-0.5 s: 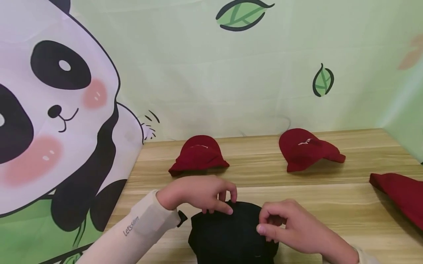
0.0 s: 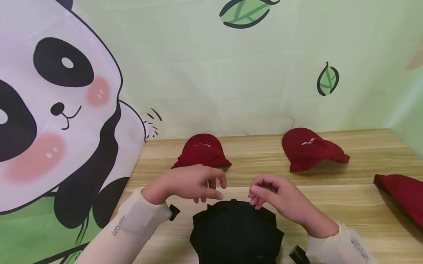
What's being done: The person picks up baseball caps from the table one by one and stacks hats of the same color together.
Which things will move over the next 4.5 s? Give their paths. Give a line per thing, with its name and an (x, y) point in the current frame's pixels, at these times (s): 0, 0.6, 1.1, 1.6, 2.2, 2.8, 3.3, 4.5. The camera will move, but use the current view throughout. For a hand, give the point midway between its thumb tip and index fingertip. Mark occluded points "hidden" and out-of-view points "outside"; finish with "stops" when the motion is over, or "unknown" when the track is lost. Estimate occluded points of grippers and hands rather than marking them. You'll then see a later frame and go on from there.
red Colorado baseball cap: (202, 152) (202, 152) (202, 152) (202, 152) (202, 152) (202, 152) (202, 152) (218, 153)
left hand: (220, 190) (201, 174) (191, 165) (188, 163) (187, 163) (186, 163) (186, 164) (190, 165)
right hand: (246, 187) (235, 169) (226, 169) (218, 169) (212, 172) (209, 169) (207, 162) (228, 142)

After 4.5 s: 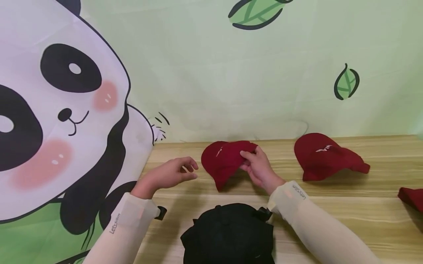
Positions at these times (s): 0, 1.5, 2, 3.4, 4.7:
red Colorado baseball cap: (226, 161) (274, 157) (277, 160) (303, 167) hidden
left hand: (196, 171) (225, 163) (235, 147) (249, 155) unknown
right hand: (237, 147) (264, 136) (271, 140) (308, 139) unknown

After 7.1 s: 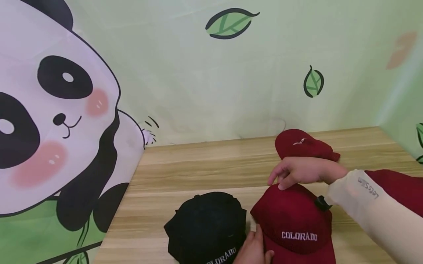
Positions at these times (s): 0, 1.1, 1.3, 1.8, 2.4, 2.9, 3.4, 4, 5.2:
left hand: (260, 229) (263, 228) (264, 227) (267, 221) (272, 209) (280, 205) (282, 195) (286, 187) (288, 170)
right hand: (268, 182) (266, 183) (265, 182) (271, 171) (288, 156) (305, 147) (316, 150) (314, 157) (306, 149)

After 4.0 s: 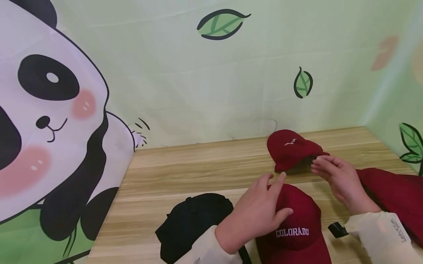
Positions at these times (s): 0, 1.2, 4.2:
left hand: (279, 186) (281, 170) (259, 137)
right hand: (306, 157) (297, 149) (304, 143)

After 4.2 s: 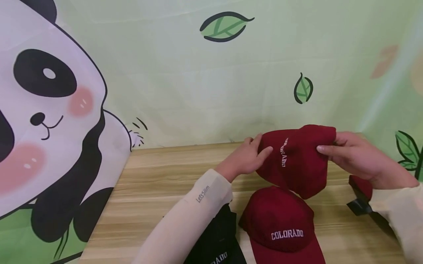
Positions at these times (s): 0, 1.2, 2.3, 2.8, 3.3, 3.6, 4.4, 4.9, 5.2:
red Colorado baseball cap: (295, 158) (289, 175) (290, 167) (293, 177) (295, 183) (295, 193) (292, 209) (289, 221) (288, 226)
left hand: (259, 140) (261, 145) (248, 151) (250, 173) (253, 186) (258, 199) (259, 218) (260, 232) (259, 238)
right hand: (305, 149) (312, 168) (308, 136) (304, 132) (295, 132) (286, 139) (275, 159) (270, 174) (268, 179)

